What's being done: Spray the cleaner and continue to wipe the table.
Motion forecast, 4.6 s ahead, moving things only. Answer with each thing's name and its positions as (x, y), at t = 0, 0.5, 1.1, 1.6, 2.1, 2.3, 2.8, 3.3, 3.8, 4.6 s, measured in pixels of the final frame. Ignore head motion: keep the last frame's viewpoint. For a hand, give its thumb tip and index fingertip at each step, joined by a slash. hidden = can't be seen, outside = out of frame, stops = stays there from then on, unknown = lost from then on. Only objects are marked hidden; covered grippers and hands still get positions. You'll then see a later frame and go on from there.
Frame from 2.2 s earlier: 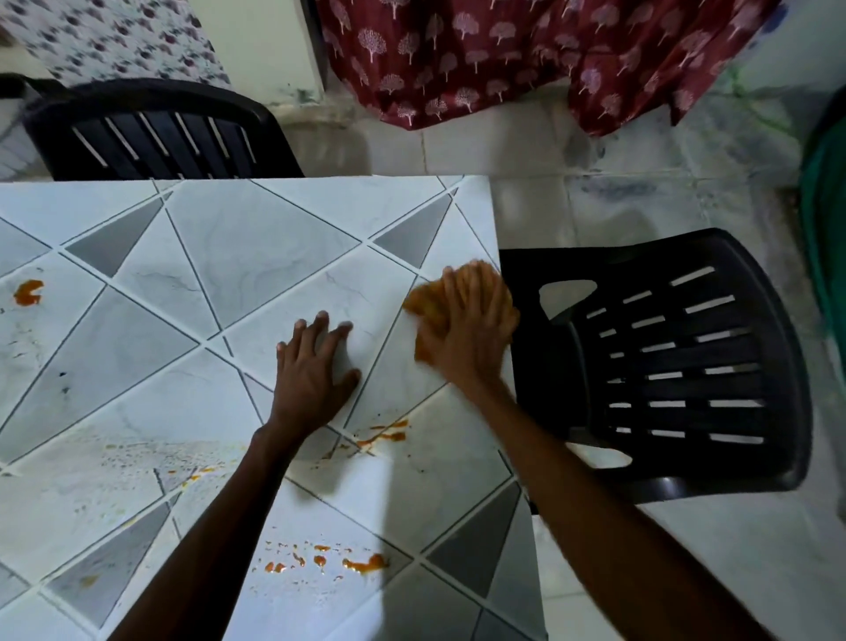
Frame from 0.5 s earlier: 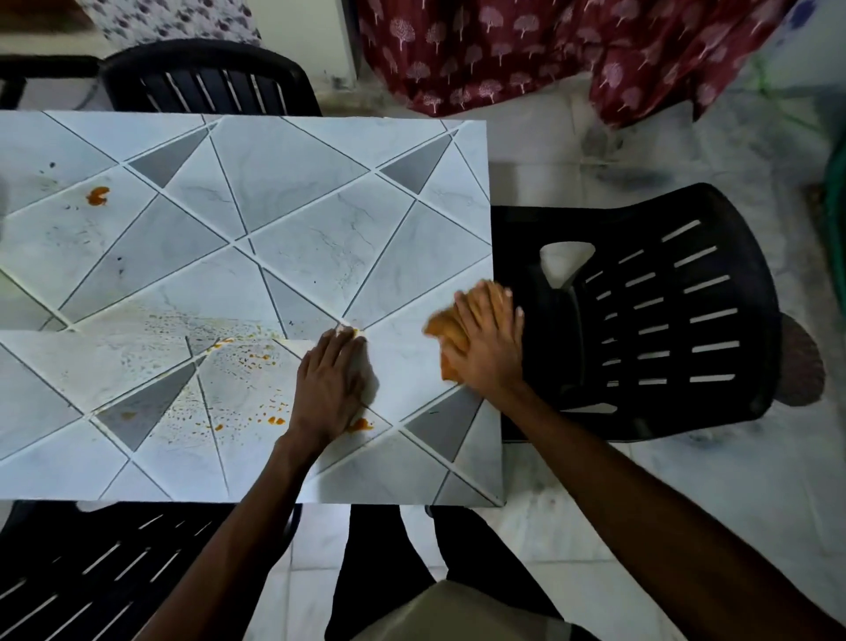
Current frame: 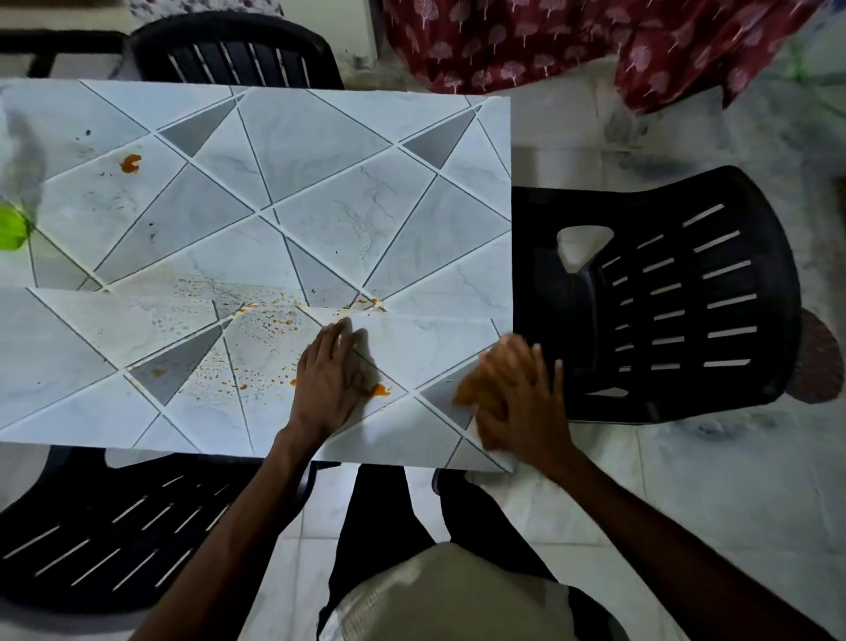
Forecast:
orange cleaning cloth: (500, 394) (458, 426) (388, 424) (323, 411) (323, 318) (378, 360) (330, 324) (282, 251) (280, 233) (202, 322)
left hand: (365, 376)/(356, 337) (315, 376)/(306, 351) (256, 362)/(250, 333) (245, 349)/(245, 327) (244, 337)/(246, 316) (249, 335)/(248, 315) (240, 310)/(236, 296) (212, 305)/(204, 290) (171, 298)/(169, 282) (108, 316)/(93, 304)
right hand: (477, 409)/(484, 358) (426, 460)/(430, 402) (356, 453)/(365, 396) (292, 448)/(295, 387) (293, 339)/(303, 289) (348, 394)/(351, 334) (309, 354)/(296, 302) (257, 272)/(259, 228) (246, 247)/(260, 206) (192, 358)/(166, 313)

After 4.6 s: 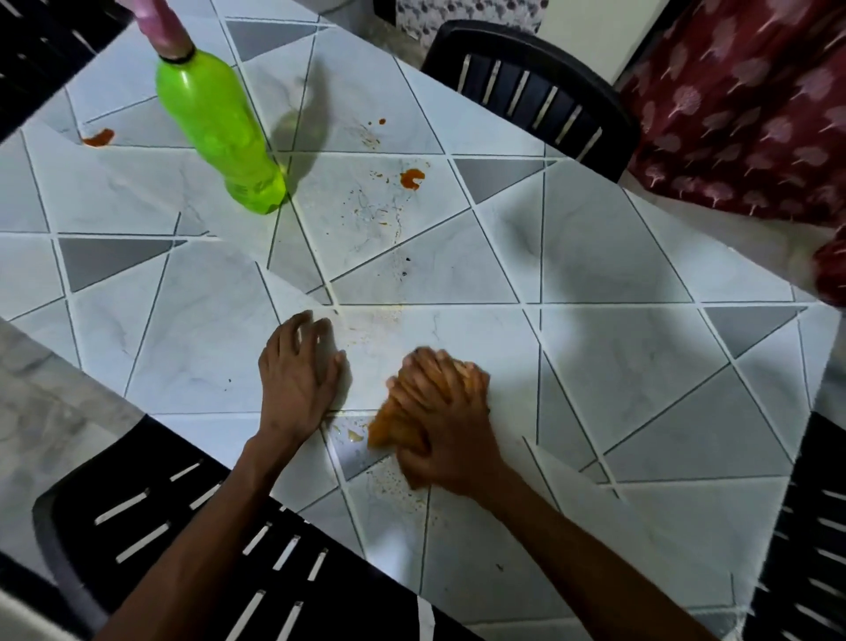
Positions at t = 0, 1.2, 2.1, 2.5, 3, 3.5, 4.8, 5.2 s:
orange cleaning cloth: (427, 410) (412, 390) (359, 345) (468, 499) (375, 393) (510, 561) outside outside
left hand: (337, 353)/(322, 325) (283, 360)/(279, 330) (250, 398)/(254, 371) (253, 394)/(251, 370) (282, 398)/(263, 374) (418, 439)/(411, 406) (492, 529)/(470, 477) (477, 542)/(461, 480)
right hand: (399, 444)/(395, 379) (391, 428)/(376, 364) (319, 356)/(342, 305) (438, 530)/(442, 459) (343, 418)/(352, 358) (461, 584)/(492, 517) outside outside/(594, 636)

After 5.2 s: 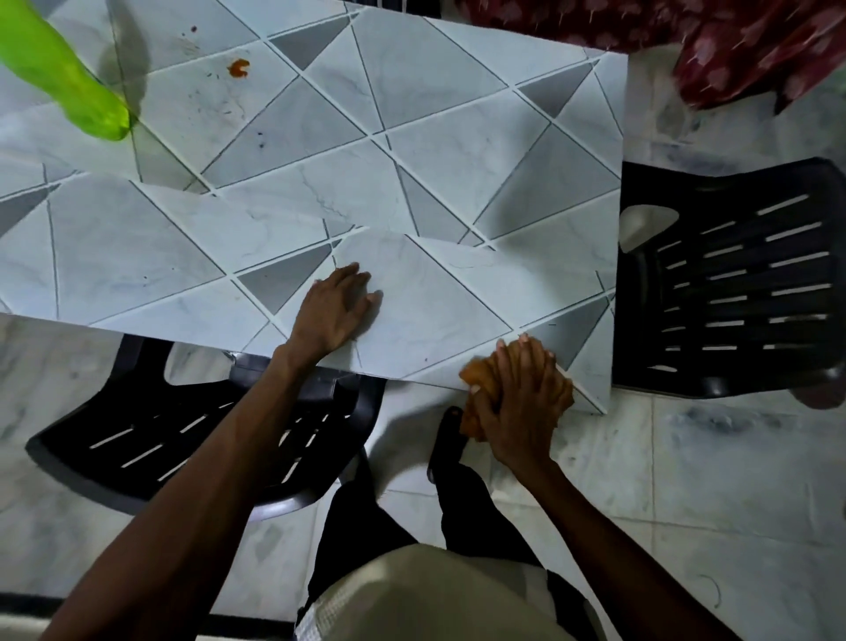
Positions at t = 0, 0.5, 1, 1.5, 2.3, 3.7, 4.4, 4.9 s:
orange cleaning cloth: (513, 387) (248, 319) (323, 265) (344, 284) (266, 319) (341, 358) (336, 350) (200, 323)
left hand: (375, 293)/(365, 277) (162, 322)/(155, 297) (146, 316)/(147, 293) (136, 315)/(142, 289) (107, 333)/(131, 309) (252, 320)/(267, 299) (244, 318)/(263, 300) (106, 309)/(124, 286)
right hand: (481, 390)/(506, 348) (216, 328)/(236, 287) (277, 261)/(319, 234) (306, 288)/(336, 258) (227, 310)/(276, 290) (311, 350)/(342, 325) (309, 347)/(327, 319) (166, 330)/(189, 301)

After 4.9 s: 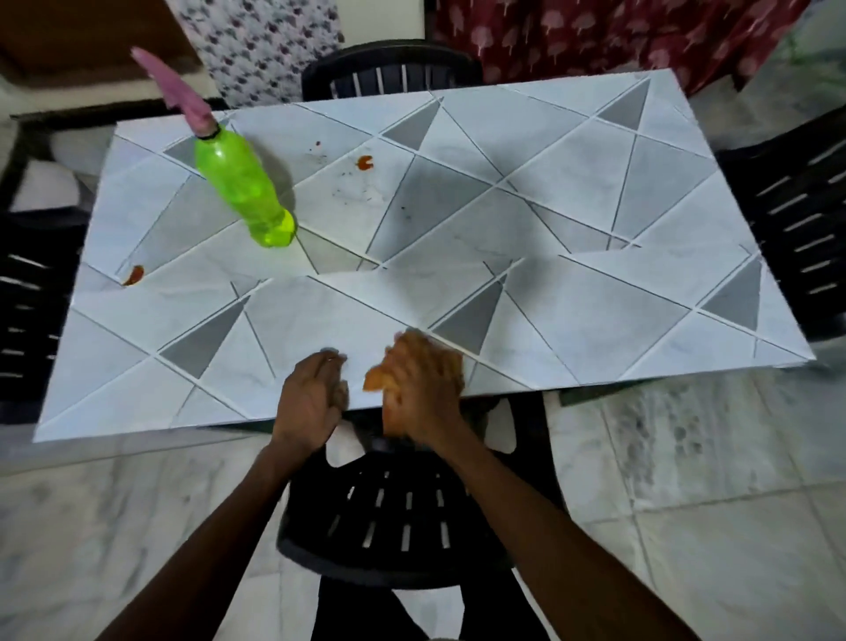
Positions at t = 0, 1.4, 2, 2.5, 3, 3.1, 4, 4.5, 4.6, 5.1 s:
orange cleaning cloth: (412, 381) (354, 431) (293, 362) (312, 369) (411, 376) (442, 367) (497, 315) stops
green spray bottle with pink trigger: (238, 178) (238, 178) (238, 178) (238, 178) (238, 178) (238, 178) (238, 178) (238, 178) (241, 176) (220, 177)
left hand: (339, 388)/(340, 365) (265, 379)/(286, 361) (238, 325)/(236, 323) (249, 323)/(270, 333) (385, 331)/(384, 335) (416, 324)/(417, 325) (397, 275)/(401, 269) (212, 233)/(218, 232) (207, 227)/(210, 221) (214, 235)/(215, 200)
right hand: (392, 394)/(391, 365) (333, 407)/(340, 398) (299, 312)/(248, 315) (349, 325)/(295, 325) (413, 359)/(424, 353) (450, 352)/(458, 346) (480, 306)/(476, 301) (209, 178)/(258, 141) (182, 145)/(234, 95) (159, 98)/(201, 75)

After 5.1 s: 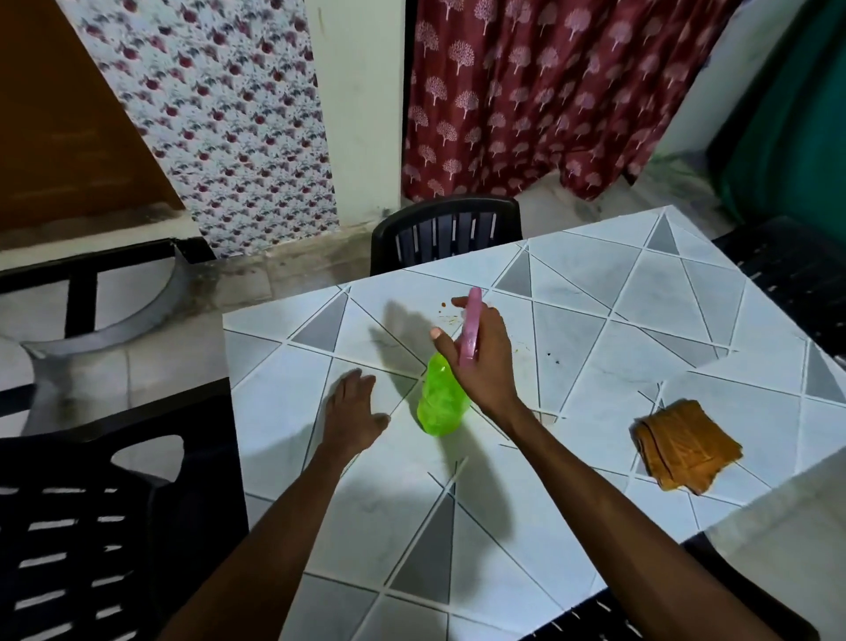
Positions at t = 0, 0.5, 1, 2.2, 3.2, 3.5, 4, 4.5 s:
green spray bottle with pink trigger: (448, 381) (472, 427) (442, 420) (457, 560) outside outside outside outside
left hand: (385, 424)/(368, 384) (402, 400)/(387, 364) (360, 404)/(343, 372) (347, 465)/(317, 422) (393, 638)/(341, 587) outside outside outside/(450, 568)
right hand: (433, 331)/(455, 300) (481, 333)/(485, 322) (442, 340)/(443, 316) (443, 452)/(432, 428) (492, 625)/(481, 632) outside outside outside

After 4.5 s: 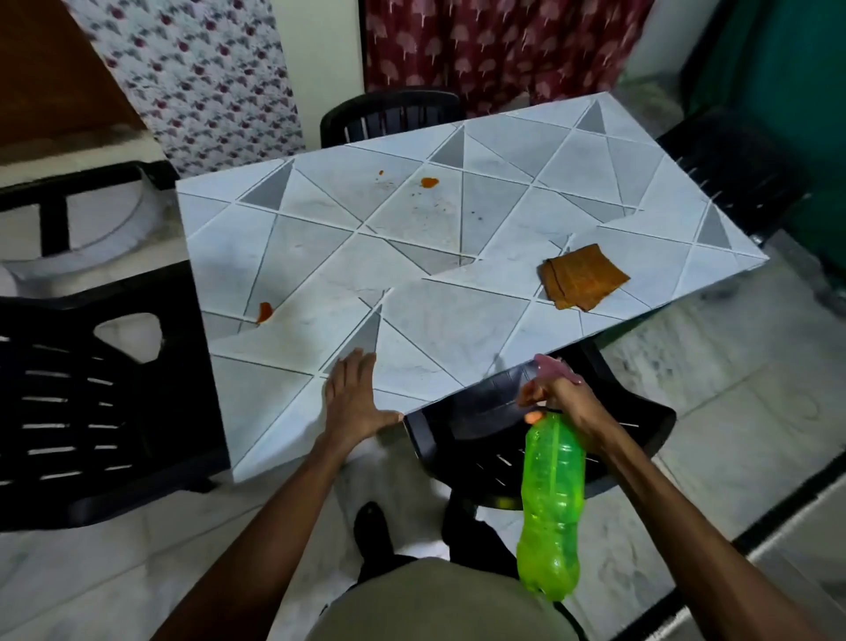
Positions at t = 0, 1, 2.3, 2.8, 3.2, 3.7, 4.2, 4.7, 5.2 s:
orange cleaning cloth: (580, 278) (580, 278) (580, 278) (580, 278) (580, 278) (581, 281) (608, 278) (652, 280) (571, 278)
green spray bottle with pink trigger: (553, 486) (527, 416) (657, 290) (701, 190) (693, 198) stops
left hand: (403, 416)/(371, 353) (420, 383)/(360, 337) (522, 297)/(504, 254) (538, 272)/(526, 243) (540, 265)/(542, 254) (572, 271)/(559, 263) (617, 285)/(615, 274) (548, 287)/(533, 271) (490, 292)/(481, 271)
right hand: (537, 388)/(527, 377) (492, 345)/(472, 338) (676, 228)/(675, 197) (736, 129)/(746, 118) (695, 165)/(718, 157) (601, 267)/(614, 259) (632, 251)/(611, 276) (671, 268)/(661, 261) (574, 257)/(561, 251)

